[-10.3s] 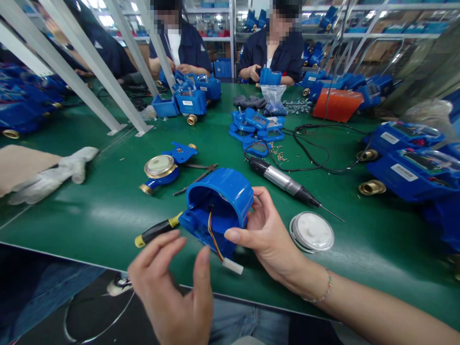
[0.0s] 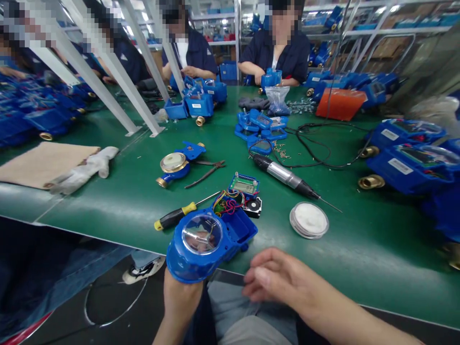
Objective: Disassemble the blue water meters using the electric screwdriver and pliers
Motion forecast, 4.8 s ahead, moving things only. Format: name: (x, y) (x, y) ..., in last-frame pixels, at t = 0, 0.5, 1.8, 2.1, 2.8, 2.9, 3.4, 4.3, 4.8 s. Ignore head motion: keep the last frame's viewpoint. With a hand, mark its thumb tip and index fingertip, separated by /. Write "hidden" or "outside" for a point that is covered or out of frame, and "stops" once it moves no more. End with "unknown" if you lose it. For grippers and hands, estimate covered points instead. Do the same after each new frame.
blue water meter housing with wired display: (210, 240) (235, 224) (277, 211) (279, 211) (275, 213) (274, 213) (273, 215) (270, 217) (269, 211)
dark-handled cutting pliers: (208, 171) (208, 171) (213, 168) (213, 172) (213, 192) (230, 212) (198, 202) (193, 200) (197, 197)
left hand: (195, 259)/(201, 240) (251, 253)/(247, 233) (219, 173)/(214, 159) (215, 175)/(214, 164) (215, 200)/(220, 192) (213, 210)/(223, 203) (223, 217)/(236, 215) (224, 211)/(233, 214) (226, 204)/(232, 207)
right hand: (255, 259)/(251, 260) (248, 206)/(246, 217) (282, 204)/(294, 190) (286, 204)/(296, 192) (282, 210)/(296, 193) (281, 211)/(295, 193) (278, 217)/(297, 198) (274, 220)/(290, 196) (273, 208)/(286, 189)

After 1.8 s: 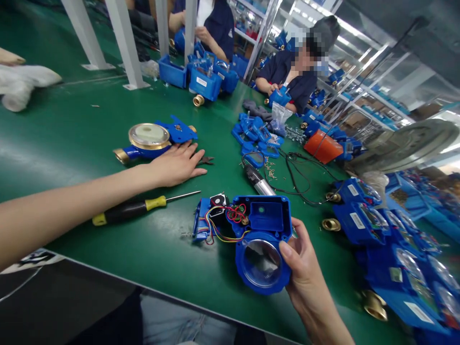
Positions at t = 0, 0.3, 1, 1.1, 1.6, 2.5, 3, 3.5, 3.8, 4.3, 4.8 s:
blue water meter housing with wired display: (262, 240) (262, 239) (260, 241) (259, 241) (257, 242) (254, 245) (255, 238) (255, 234) (250, 236) stops
dark-handled cutting pliers: (198, 160) (197, 165) (199, 198) (210, 227) (172, 202) (166, 198) (172, 196) (179, 193) (169, 186) (167, 192) (165, 193)
left hand: (205, 169)/(202, 151) (199, 171)/(201, 157) (201, 213)/(208, 201) (192, 220)/(205, 214) (200, 232)/(215, 232) (203, 224)/(212, 229) (209, 216)/(213, 220) (216, 218)/(209, 221) (205, 219)/(207, 225) (204, 221)/(208, 226) (206, 222)/(209, 229)
right hand: (275, 239)/(283, 220) (277, 238)/(283, 222) (272, 244)/(284, 224) (271, 245)/(284, 225) (266, 250)/(284, 230) (261, 254)/(280, 228) (266, 241)/(278, 218) (266, 229)/(269, 214) (263, 233)/(268, 214) (260, 235)/(268, 217) (260, 237)/(268, 217)

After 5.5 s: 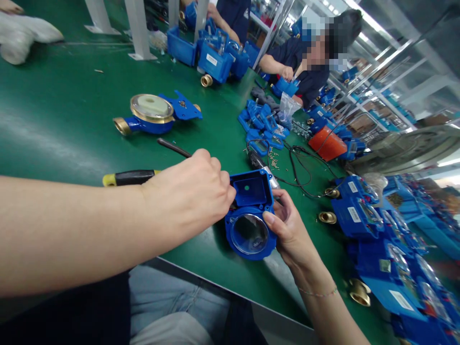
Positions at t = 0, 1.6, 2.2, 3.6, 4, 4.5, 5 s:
blue water meter housing with wired display: (251, 214) (252, 213) (252, 212) (256, 213) (257, 213) (259, 215) (261, 210)
dark-handled cutting pliers: (180, 150) (211, 148) (221, 144) (189, 146) stops
left hand: (209, 193)/(213, 199) (216, 189)/(219, 198) (223, 188)/(217, 190) (197, 191)/(209, 202) (213, 216)/(229, 207) (232, 200)/(234, 209) (233, 196)/(238, 196)
right hand: (263, 211)/(269, 195) (262, 207)/(268, 193) (261, 203)/(264, 189) (268, 205)/(276, 198) stops

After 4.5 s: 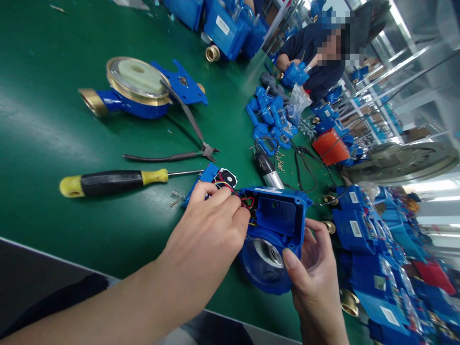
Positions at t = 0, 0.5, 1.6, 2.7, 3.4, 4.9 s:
blue water meter housing with wired display: (272, 237) (274, 232) (263, 220) (264, 236) (264, 243) (265, 240)
left hand: (242, 217)/(242, 227) (243, 213)/(247, 211) (234, 208)/(233, 215) (235, 217)/(237, 219) (229, 219)/(241, 227) (227, 230)/(242, 236)
right hand: (282, 243)/(297, 223) (286, 237)/(295, 219) (263, 231)/(269, 192) (257, 223)/(279, 189) (256, 227)/(283, 199) (273, 215)/(289, 206)

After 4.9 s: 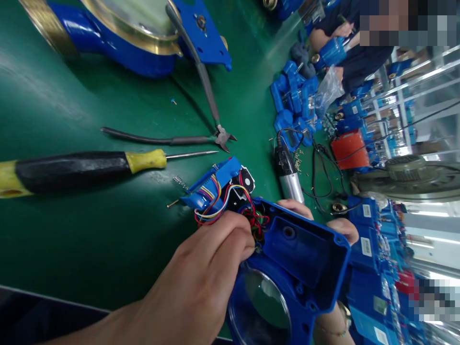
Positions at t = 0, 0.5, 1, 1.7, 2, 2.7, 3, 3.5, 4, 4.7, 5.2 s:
blue water meter housing with wired display: (287, 273) hidden hidden (292, 292) (276, 265) (290, 265) (289, 245) (290, 239) (295, 237) (296, 237) (302, 239)
left hand: (239, 253)/(257, 261) (242, 261)/(260, 280) (235, 252)/(260, 258) (244, 252)/(241, 257) (235, 249)/(241, 246) (250, 238)/(258, 242) (249, 240)/(262, 227) (261, 222)/(263, 216) (271, 217)/(274, 209) (278, 216)/(279, 210) (283, 217)/(286, 206)

